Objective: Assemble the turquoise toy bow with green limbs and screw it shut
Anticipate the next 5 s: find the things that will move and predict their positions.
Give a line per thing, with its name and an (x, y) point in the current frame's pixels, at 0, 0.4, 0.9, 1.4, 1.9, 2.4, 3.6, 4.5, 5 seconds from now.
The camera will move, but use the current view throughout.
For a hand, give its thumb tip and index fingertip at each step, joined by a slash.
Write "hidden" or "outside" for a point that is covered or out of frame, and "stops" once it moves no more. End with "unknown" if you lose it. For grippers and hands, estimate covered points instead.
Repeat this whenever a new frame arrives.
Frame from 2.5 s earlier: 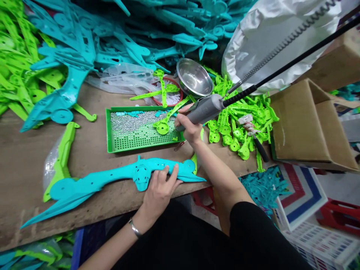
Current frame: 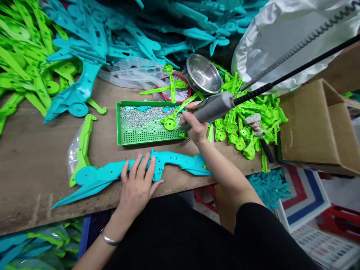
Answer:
grey electric screwdriver: (211, 109) (215, 106) (216, 117) (219, 130) (220, 108) (211, 105) (185, 115) (192, 112) (192, 140)
right hand: (184, 111)/(184, 113) (185, 109)/(188, 106) unknown

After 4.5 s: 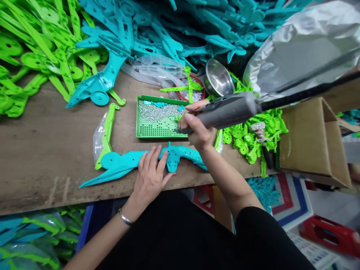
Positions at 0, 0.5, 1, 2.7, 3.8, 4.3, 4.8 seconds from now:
turquoise toy bow with green limbs: (173, 156) (173, 155) (170, 157) (167, 154) (177, 150) (171, 154) (174, 151)
grey electric screwdriver: (224, 113) (218, 135) (212, 158) (188, 139) (192, 101) hidden hidden
left hand: (173, 169)/(168, 152) (173, 169)/(171, 152) (172, 168)/(171, 153) (175, 168)/(181, 160) (175, 168)/(180, 156) (172, 171)/(178, 162) (174, 169)/(180, 159)

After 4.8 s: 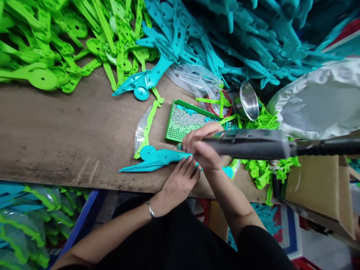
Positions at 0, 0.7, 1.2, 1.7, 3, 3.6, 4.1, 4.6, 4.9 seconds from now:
turquoise toy bow with green limbs: (194, 158) (197, 157) (189, 161) (189, 160) (211, 165) (220, 161) (193, 167) (194, 178) (184, 176)
grey electric screwdriver: hidden (227, 119) (217, 155) (182, 135) (272, 133) stops
left hand: (192, 177)/(199, 168) (193, 175)/(200, 165) (193, 178)/(200, 170) (192, 177)/(198, 171) (206, 178)/(218, 166) (163, 154)/(168, 140) (164, 186)/(160, 180) (219, 200)/(212, 197) (225, 202)/(214, 195)

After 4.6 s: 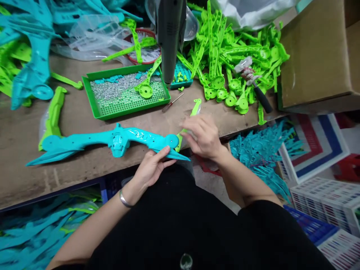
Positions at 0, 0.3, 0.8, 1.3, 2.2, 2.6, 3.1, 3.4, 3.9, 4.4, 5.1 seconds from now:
turquoise toy bow with green limbs: (118, 140) (117, 143) (132, 138) (119, 137) (119, 132) (124, 130) (129, 130) (132, 133) (128, 128) (134, 132) (133, 135)
left hand: (170, 146)/(171, 147) (172, 145)/(170, 145) (159, 155)/(164, 152) (57, 173)/(79, 170) (57, 165)/(78, 160) (60, 163)/(76, 159) (69, 157)/(86, 153) (85, 167)/(104, 170) (101, 137)/(102, 121) (148, 130)/(145, 125) (143, 143)/(135, 126)
right hand: (181, 135)/(177, 128) (176, 119)/(182, 126) (181, 113)/(186, 117) (97, 155)/(78, 147) (23, 175)/(11, 150) (31, 179)/(26, 156) (69, 143)/(71, 142) (161, 122)/(157, 117) (158, 128)/(152, 111) (164, 128)/(164, 124) (161, 128)/(161, 126)

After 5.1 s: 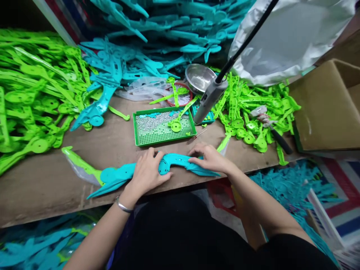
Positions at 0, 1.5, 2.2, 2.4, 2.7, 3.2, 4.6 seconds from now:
left hand: (170, 171)/(165, 155) (170, 163)/(166, 150) (171, 161)/(164, 145) (175, 166)/(165, 147) (176, 179)/(169, 150) (171, 179)/(167, 149) (173, 177)/(170, 150)
right hand: (189, 160)/(188, 157) (183, 99)/(180, 101) (183, 95)/(186, 98) (201, 99)/(204, 100) (203, 135)/(207, 135) (186, 155)/(186, 156) (186, 158)/(183, 158)

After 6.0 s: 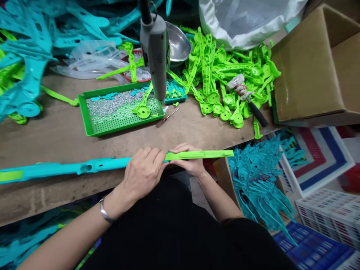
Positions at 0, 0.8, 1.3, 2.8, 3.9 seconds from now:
turquoise toy bow with green limbs: (87, 167) (92, 164) (92, 166) (137, 148) (114, 155)
left hand: (170, 161)/(166, 154) (189, 155)/(185, 149) (201, 158)/(195, 151) (42, 183)/(34, 172) outside
right hand: (169, 163)/(173, 154) (187, 157)/(191, 151) (202, 159)/(207, 151) (93, 190)/(66, 185) (30, 186)/(32, 173)

